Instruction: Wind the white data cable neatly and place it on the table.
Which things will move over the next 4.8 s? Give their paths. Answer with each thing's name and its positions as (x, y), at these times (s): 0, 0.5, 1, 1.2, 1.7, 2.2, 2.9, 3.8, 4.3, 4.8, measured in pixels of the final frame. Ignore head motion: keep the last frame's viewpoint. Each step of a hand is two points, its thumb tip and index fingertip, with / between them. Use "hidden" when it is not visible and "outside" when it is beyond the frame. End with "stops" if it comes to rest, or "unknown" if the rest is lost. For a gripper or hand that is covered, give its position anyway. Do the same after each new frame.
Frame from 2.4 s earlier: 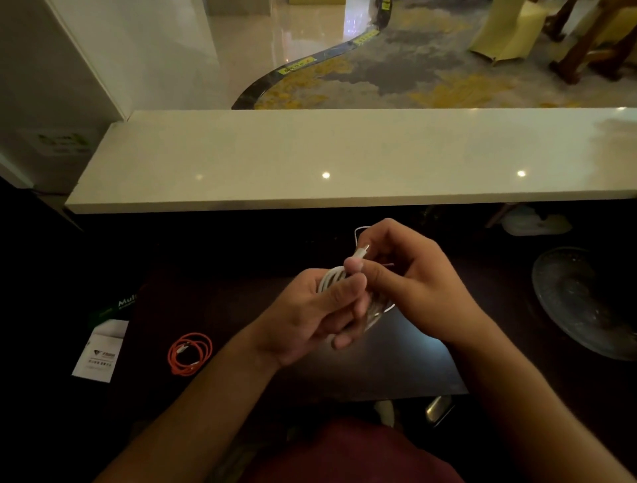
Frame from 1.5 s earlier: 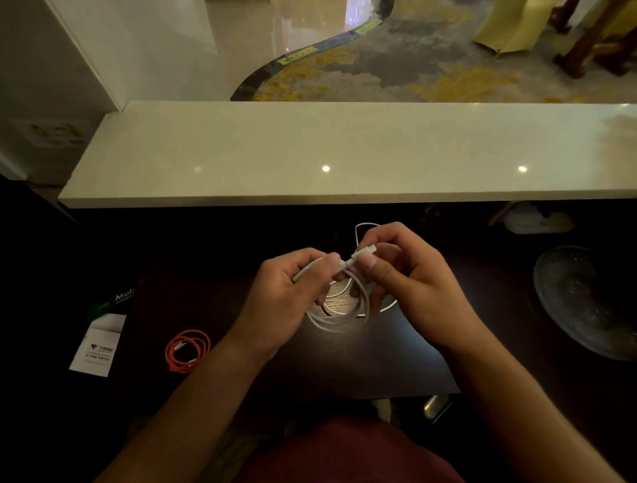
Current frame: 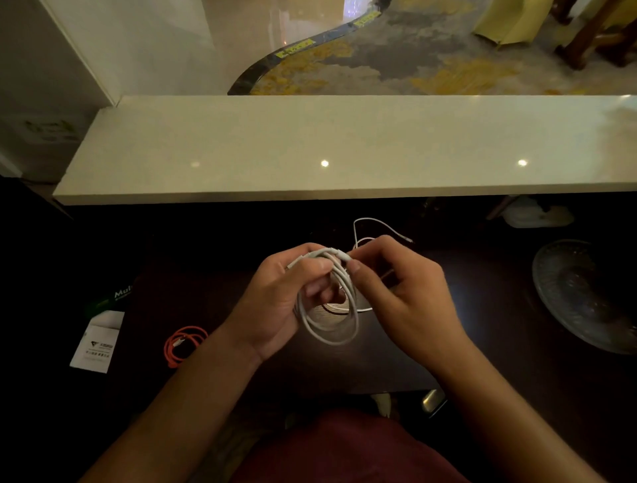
white data cable: (328, 295) (336, 289) (341, 298) (340, 296) (342, 303) (335, 302) (327, 309) (325, 253) (320, 247) (322, 241)
left hand: (329, 263)/(345, 265) (342, 259)/(345, 263) (348, 256)/(356, 264) (350, 253)/(351, 272) (341, 247)/(336, 291) (348, 275)/(353, 263) (337, 276)/(349, 278) (296, 225)/(314, 217) (288, 234)/(296, 214) (324, 253)/(319, 224)
right hand: (354, 262)/(352, 267) (361, 285)/(350, 269) (356, 284)/(352, 283) (349, 288)/(352, 278) (354, 262)/(359, 253) (351, 258)/(355, 261) (369, 240)/(371, 262) (306, 288)/(302, 277) (340, 265)/(329, 265) (311, 270)/(313, 275)

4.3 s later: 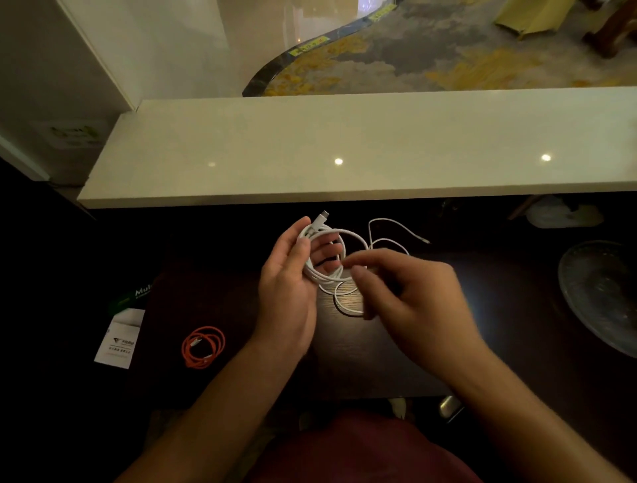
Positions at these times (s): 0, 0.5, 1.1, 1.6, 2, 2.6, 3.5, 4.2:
white data cable: (334, 253) (337, 246) (301, 254) (331, 272) (331, 282) (334, 293) (344, 308) (347, 304)
left hand: (302, 239)/(310, 219) (338, 260)/(333, 229) (299, 251)/(302, 226) (308, 240)/(336, 263) (316, 249)/(351, 245) (329, 259)/(359, 259) (345, 276)/(379, 280) (344, 261)/(388, 278)
right hand: (355, 272)/(343, 272) (325, 276)/(327, 281) (340, 299)/(360, 309) (370, 288)/(373, 292) (368, 289)/(372, 282) (374, 292)/(385, 288) (400, 286)/(414, 282) (380, 276)/(368, 283)

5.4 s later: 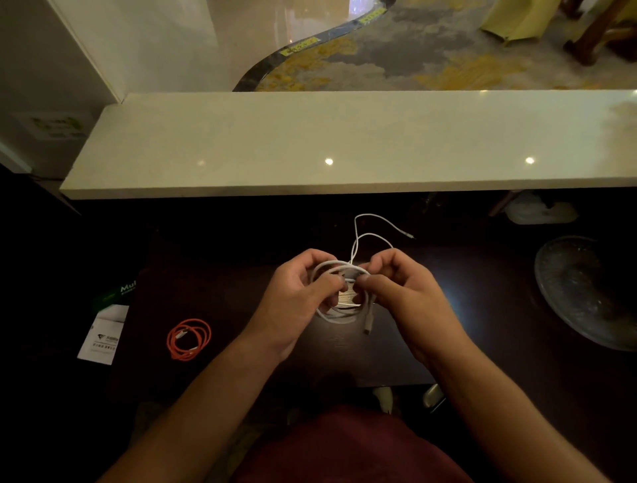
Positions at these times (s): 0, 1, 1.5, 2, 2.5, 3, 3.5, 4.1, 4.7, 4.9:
white data cable: (341, 291) (345, 297) (353, 306) (341, 295) (337, 298) (339, 287) (353, 288) (330, 281) (303, 285) (290, 291)
left hand: (345, 278)/(346, 271) (344, 282)/(339, 267) (351, 279)/(341, 272) (326, 260)/(326, 267) (323, 251)/(324, 261) (326, 243)/(332, 254) (349, 274)/(345, 245) (322, 266)/(324, 240) (282, 285)/(279, 257) (270, 289)/(268, 258)
right hand: (358, 283)/(367, 276) (354, 277)/(360, 270) (354, 272)/(357, 271) (356, 274)/(341, 263) (344, 279)/(333, 271) (344, 268)/(335, 258) (354, 263)/(346, 262) (356, 279)/(353, 283) (328, 280)/(325, 287) (319, 282)/(314, 293)

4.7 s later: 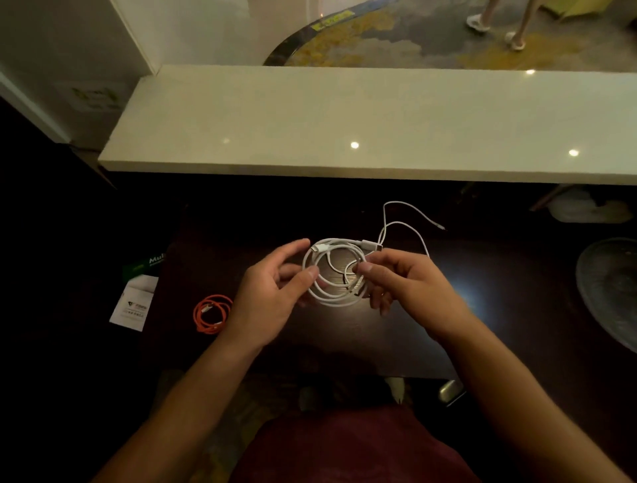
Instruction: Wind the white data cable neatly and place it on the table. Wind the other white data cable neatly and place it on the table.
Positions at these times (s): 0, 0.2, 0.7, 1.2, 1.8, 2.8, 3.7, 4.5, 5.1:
white data cable: (336, 271) (324, 276) (281, 311) (214, 327) (236, 340) (247, 327) stops
white data cable: (388, 236) (388, 236) (388, 236) (388, 236) (388, 236) (388, 236) (396, 251) (366, 273) (447, 199)
left hand: (314, 270)/(312, 241) (302, 273)/(302, 241) (264, 319)/(254, 294) (204, 335)/(198, 320) (228, 346)/(221, 336) (254, 310)/(254, 301) (349, 276)/(346, 278) (340, 264)/(343, 289) (258, 69)/(330, 46)
right hand: (362, 268)/(358, 274) (352, 269)/(345, 280) (301, 297)/(296, 300) (234, 317)/(235, 315) (251, 329)/(250, 328) (331, 278)/(333, 266) (380, 269)/(391, 273) (379, 234)/(374, 242) (479, 223)/(496, 241)

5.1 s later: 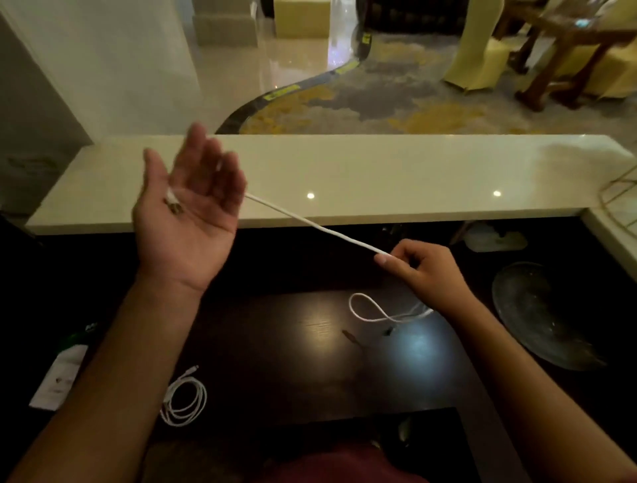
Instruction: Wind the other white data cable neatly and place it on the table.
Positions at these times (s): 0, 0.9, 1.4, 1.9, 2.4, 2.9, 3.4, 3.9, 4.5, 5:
white data cable: (348, 240) (399, 257) (400, 224) (389, 230) (345, 255) (346, 267) (345, 267) (326, 252) (341, 274) (345, 275)
left hand: (158, 149)/(211, 132) (377, 253)/(378, 256) (373, 281)/(376, 279) (421, 314)/(443, 322) (296, 194)/(335, 182) (370, 271)/(374, 244) (371, 278)/(363, 284) (412, 255)/(458, 250) (381, 290)/(377, 249) (380, 292)/(395, 281)
right hand: (378, 258)/(395, 273) (417, 262)/(412, 266) (457, 194)/(438, 207) (434, 180)/(412, 179) (373, 272)/(373, 290) (374, 283)/(363, 285) (398, 257)/(380, 261) (368, 248)/(360, 266) (380, 289)/(375, 295) (378, 279)/(377, 291)

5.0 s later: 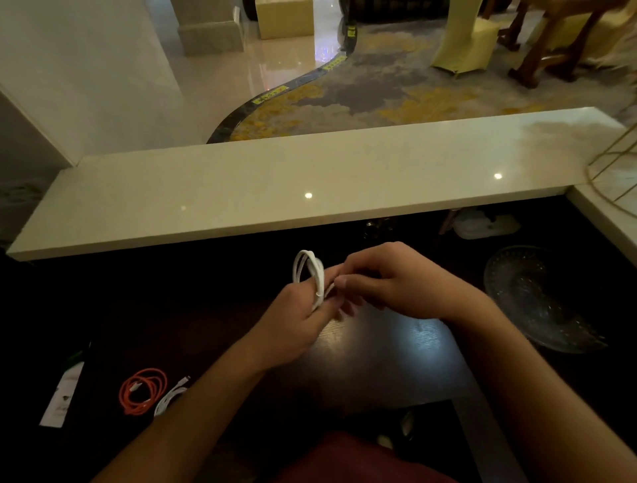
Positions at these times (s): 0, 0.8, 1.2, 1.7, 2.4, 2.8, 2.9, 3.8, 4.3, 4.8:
white data cable: (312, 277) (337, 310) (262, 251) (318, 295) (324, 278) (334, 287) (339, 286) (341, 292) (344, 300) (339, 292)
left hand: (344, 292)/(361, 279) (393, 349)/(421, 342) (315, 238)/(332, 215) (365, 338)/(351, 343) (300, 234)/(302, 282) (302, 239)/(337, 278) (306, 244)/(336, 271) (318, 267)/(326, 292) (299, 270)/(301, 304) (317, 284)/(308, 264)
right hand: (340, 280)/(340, 292) (326, 259)/(338, 267) (310, 310)/(330, 330) (358, 292)/(358, 290) (321, 300)/(328, 286) (340, 255)/(326, 282) (350, 244)/(362, 286) (342, 256)/(344, 284) (342, 258)/(349, 287) (339, 258)/(351, 288)

